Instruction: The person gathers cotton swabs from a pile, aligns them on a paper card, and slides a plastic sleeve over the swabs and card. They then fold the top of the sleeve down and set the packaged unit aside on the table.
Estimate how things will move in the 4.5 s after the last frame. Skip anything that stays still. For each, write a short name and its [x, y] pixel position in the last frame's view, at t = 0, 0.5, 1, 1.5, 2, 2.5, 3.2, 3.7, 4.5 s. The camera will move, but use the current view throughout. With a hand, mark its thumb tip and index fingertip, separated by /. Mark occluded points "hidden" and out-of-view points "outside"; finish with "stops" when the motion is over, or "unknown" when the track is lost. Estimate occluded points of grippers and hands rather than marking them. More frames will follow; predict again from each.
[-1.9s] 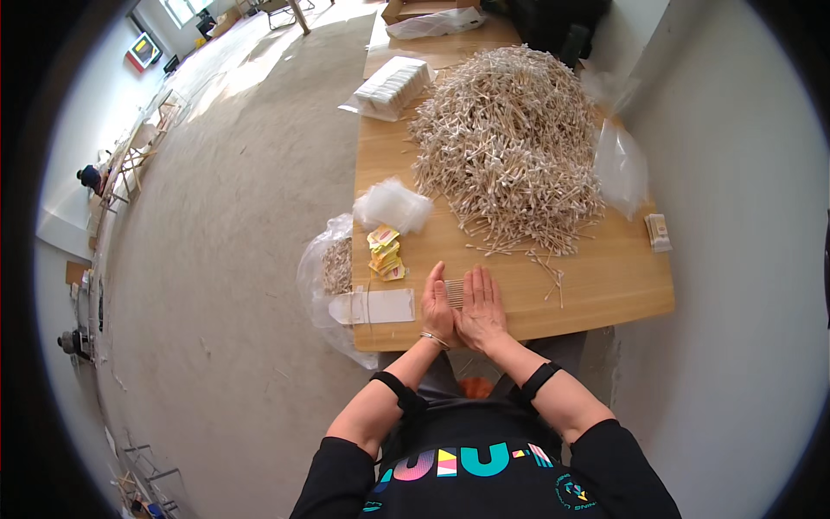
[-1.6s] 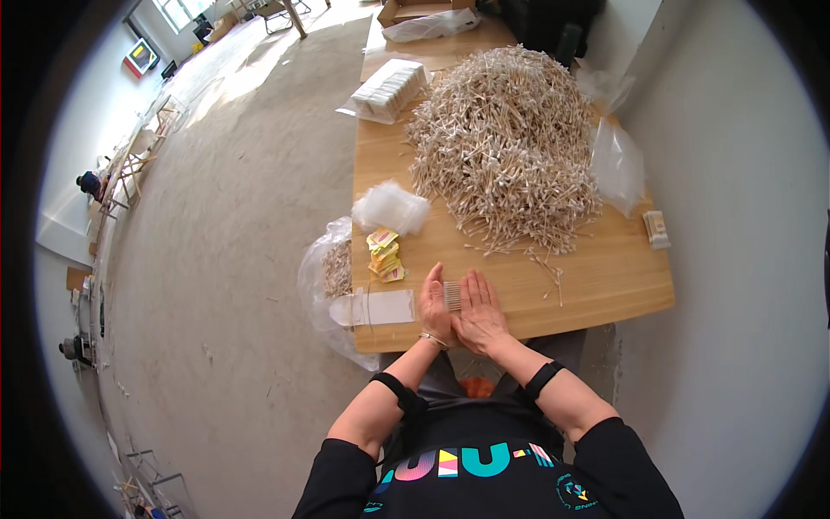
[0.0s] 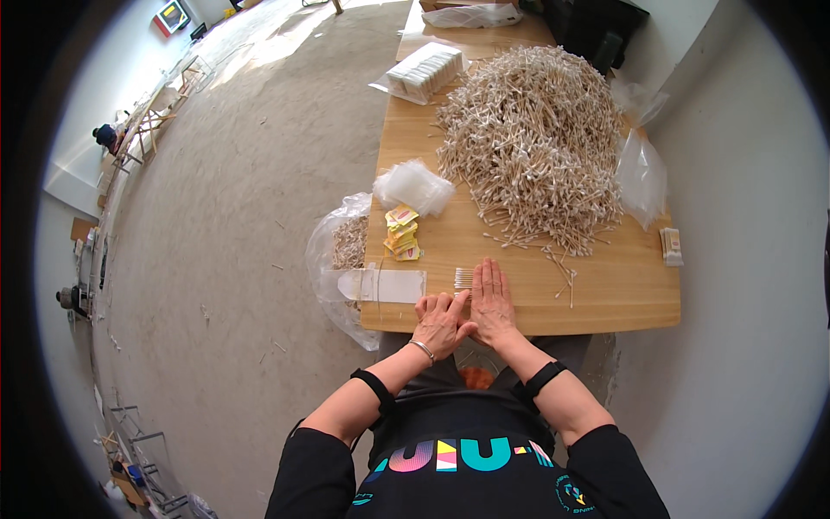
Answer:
first bunch of cotton swabs: [464, 280] [464, 279] [467, 283] [467, 284] [467, 284] [462, 287] [409, 288] [403, 289] [378, 286]
left hand: [476, 326]/[464, 288] [477, 321]/[463, 283] [477, 314]/[463, 280] [476, 307]/[462, 275] [461, 301]/[460, 271] [456, 288]/[451, 265] [393, 274]/[401, 261] [396, 280]/[394, 259] [367, 301]/[369, 269]
right hand: [459, 311]/[482, 265] [462, 311]/[481, 265] [464, 310]/[480, 266] [460, 310]/[480, 265] [461, 307]/[479, 266] [457, 315]/[478, 272] [406, 318]/[421, 275] [399, 312]/[415, 273] [371, 312]/[392, 271]

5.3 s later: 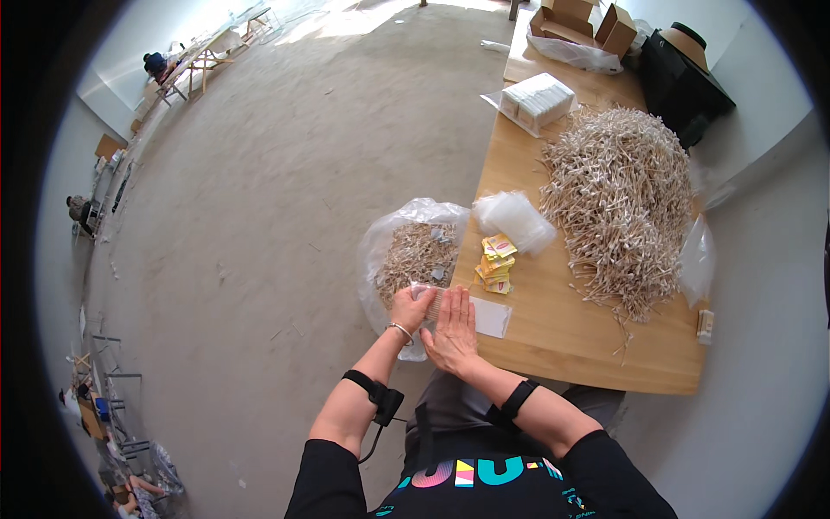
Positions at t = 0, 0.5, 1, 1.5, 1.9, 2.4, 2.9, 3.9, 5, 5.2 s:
yellow paper label: hidden hidden hidden hidden hidden [504, 264] [506, 273] [505, 272] [443, 303] [451, 305]
clear plastic sleeve: [427, 301] [440, 303] [440, 303] [439, 301] [441, 301] [441, 302] [441, 302] [442, 302] [434, 301] [445, 302]
right hand: [426, 327]/[454, 288] [505, 244]/[517, 258] [516, 255]/[516, 263] [508, 256]/[512, 270] [510, 260]/[512, 269] [506, 270]/[520, 255] [501, 280]/[513, 255] [511, 271]/[510, 267] [451, 304]/[461, 302] [470, 298]/[481, 291]

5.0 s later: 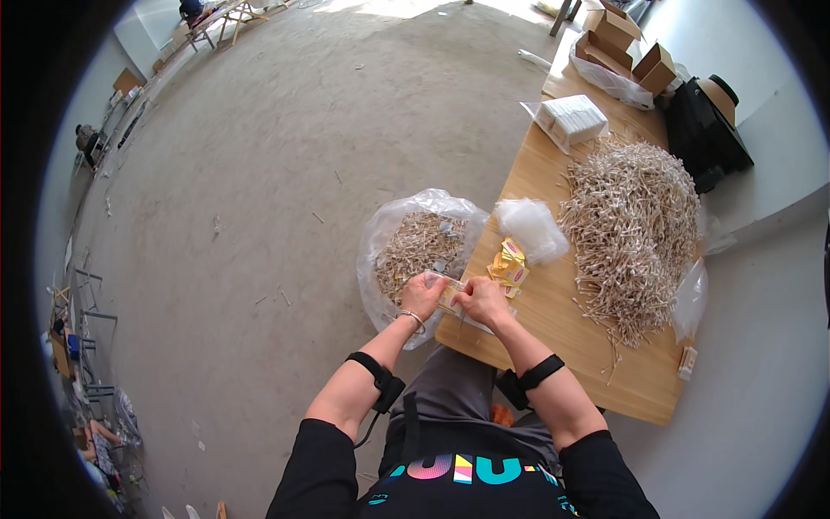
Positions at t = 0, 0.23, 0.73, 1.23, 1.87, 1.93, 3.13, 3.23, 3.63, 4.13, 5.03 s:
left hand: [446, 279]/[442, 282] [448, 278]/[445, 281] [461, 277]/[461, 263] [571, 311]/[576, 304] [550, 331]/[554, 324] [550, 331]/[554, 324] [544, 334]/[549, 330] [546, 335]/[551, 329] [546, 330]/[550, 322] [545, 338]/[553, 326] [547, 336]/[554, 323]
right hand: [456, 297]/[465, 297] [477, 295]/[487, 289] [601, 353]/[614, 353] [581, 345]/[584, 339] [582, 342]/[583, 336] [582, 342]/[583, 335] [574, 326]/[571, 320] [567, 324]/[565, 319] [570, 342]/[574, 333] [566, 331]/[566, 324] [576, 336]/[577, 327]

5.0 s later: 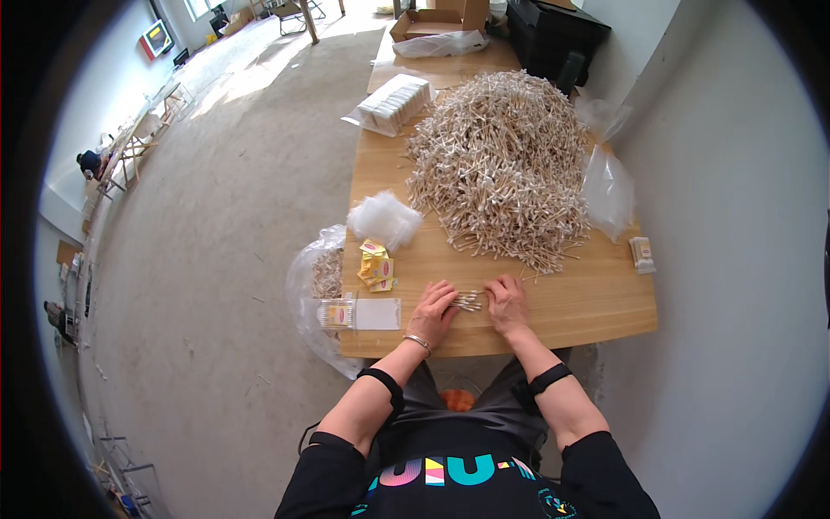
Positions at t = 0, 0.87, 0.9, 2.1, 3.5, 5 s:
second bunch of cotton swabs: [467, 301] [469, 303] [469, 304] [470, 303] [448, 294] [459, 300]
left hand: [458, 308]/[457, 292] [458, 311]/[462, 298] [458, 311]/[462, 298] [462, 314]/[459, 293] [432, 298]/[426, 277] [427, 293]/[426, 278]
right hand: [491, 292]/[488, 284] [535, 281]/[535, 274] [534, 281]/[535, 275] [513, 281]/[511, 269] [444, 316]/[457, 276] [473, 317]/[485, 284]

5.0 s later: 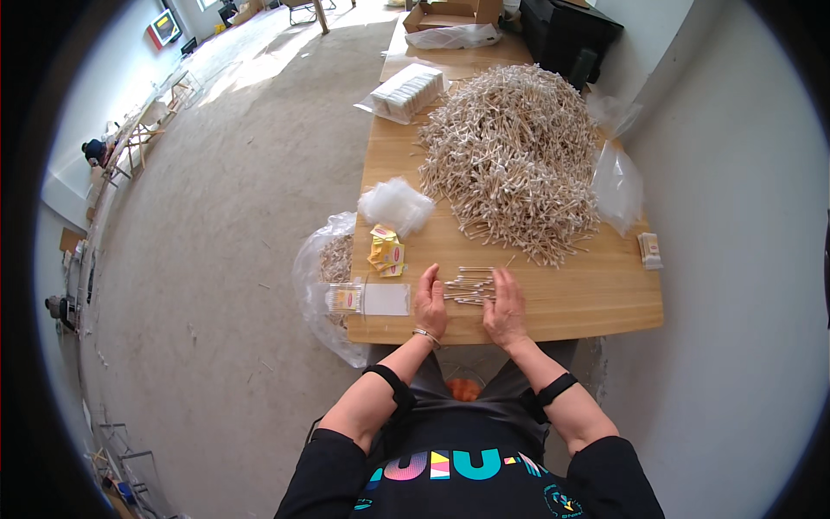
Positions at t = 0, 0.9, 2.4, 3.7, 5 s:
second bunch of cotton swabs: [468, 288] [470, 294] [461, 296] [458, 293] [449, 298]
left hand: [437, 280]/[436, 265] [458, 294]/[459, 290] [437, 279]/[442, 265] [425, 274]/[432, 261] [437, 292]/[438, 276]
right hand: [482, 305]/[494, 273] [479, 295]/[483, 294] [473, 289]/[479, 271] [472, 292]/[480, 267] [439, 324]/[463, 281]

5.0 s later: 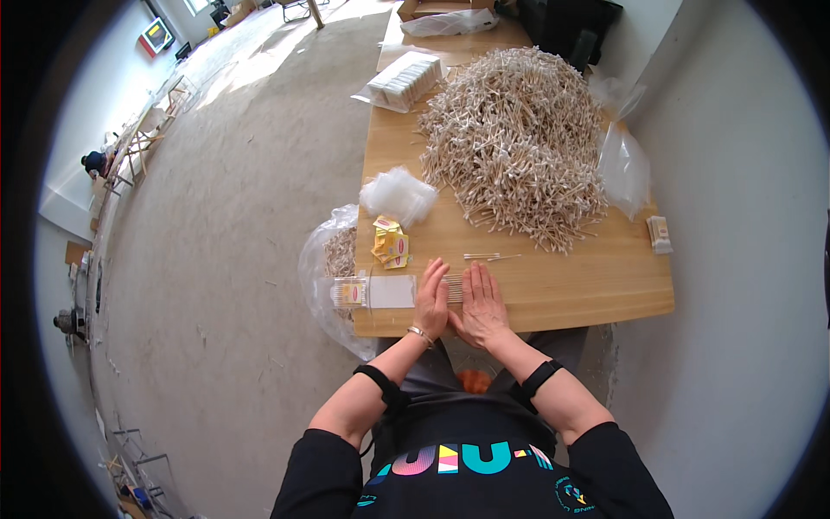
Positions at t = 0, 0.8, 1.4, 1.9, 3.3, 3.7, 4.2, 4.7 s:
second bunch of cotton swabs: [455, 288] [453, 288] [453, 288] [454, 288] [450, 292] [442, 298] [413, 291] [398, 293]
left hand: [443, 282]/[444, 266] [462, 331]/[452, 297] [464, 326]/[450, 292] [467, 321]/[451, 288] [445, 296]/[439, 274] [428, 280]/[430, 264] [400, 279]/[407, 263] [380, 281]/[374, 260]
right hand: [447, 315]/[469, 270] [448, 316]/[470, 270] [450, 316]/[470, 270] [452, 315]/[470, 271] [446, 318]/[469, 272] [438, 319]/[457, 276] [413, 312]/[430, 273] [398, 317]/[417, 275]

